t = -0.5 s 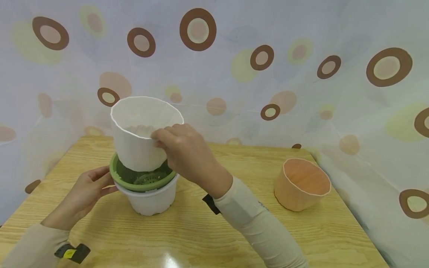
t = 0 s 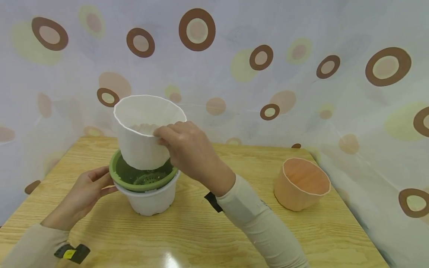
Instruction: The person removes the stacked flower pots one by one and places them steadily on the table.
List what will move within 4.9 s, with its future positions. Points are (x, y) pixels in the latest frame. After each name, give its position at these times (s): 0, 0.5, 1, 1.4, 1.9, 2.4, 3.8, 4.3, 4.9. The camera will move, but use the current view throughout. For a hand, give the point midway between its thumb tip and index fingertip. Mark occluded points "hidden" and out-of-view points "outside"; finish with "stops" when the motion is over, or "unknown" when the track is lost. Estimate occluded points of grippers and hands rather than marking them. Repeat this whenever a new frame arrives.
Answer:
white faceted flower pot: (148, 132) (156, 130) (164, 129) (172, 129) (180, 129) (190, 130) (206, 133) (214, 136) (227, 140)
right hand: (164, 141) (171, 138) (179, 137) (184, 137) (191, 136) (202, 135) (216, 137) (224, 141) (237, 144)

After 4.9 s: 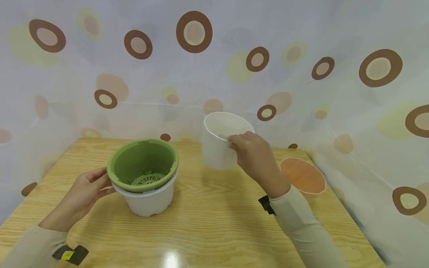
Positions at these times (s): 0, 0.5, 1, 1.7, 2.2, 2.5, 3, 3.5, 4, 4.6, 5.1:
white faceted flower pot: (225, 140) (238, 150) (246, 161) (251, 170) (255, 173) stops
right hand: (234, 144) (246, 153) (253, 167) (259, 177) (262, 178) (263, 179) (262, 182) (262, 184) (261, 185) (260, 186) (256, 182)

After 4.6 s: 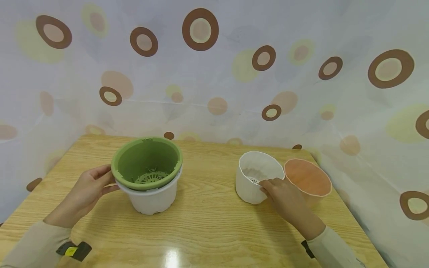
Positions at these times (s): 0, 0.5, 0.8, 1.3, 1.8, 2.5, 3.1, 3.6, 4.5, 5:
right hand: (264, 187) (260, 183) (255, 177) (241, 171) (226, 169) (204, 171) (188, 174) (174, 177) stops

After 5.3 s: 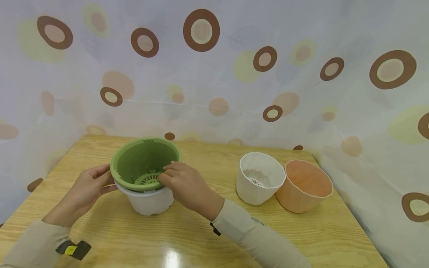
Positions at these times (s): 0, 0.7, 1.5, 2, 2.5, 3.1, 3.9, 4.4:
green plastic flower pot: (146, 170) (146, 170) (146, 170) (146, 169) (145, 169) (145, 164) (146, 154) (150, 146)
right hand: (172, 177) (172, 176) (173, 176) (172, 176) (174, 174) (176, 170) (180, 160) (185, 153)

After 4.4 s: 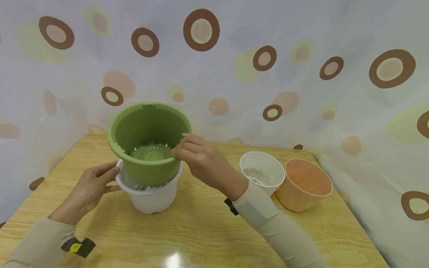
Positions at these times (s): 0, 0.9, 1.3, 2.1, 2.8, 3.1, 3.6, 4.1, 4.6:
green plastic flower pot: (150, 145) (165, 133) (174, 132) (201, 136) (213, 142) (215, 146) (215, 154) (214, 164) (213, 170)
right hand: (185, 151) (198, 143) (206, 143) (229, 146) (237, 151) (238, 155) (236, 161) (233, 170) (231, 174)

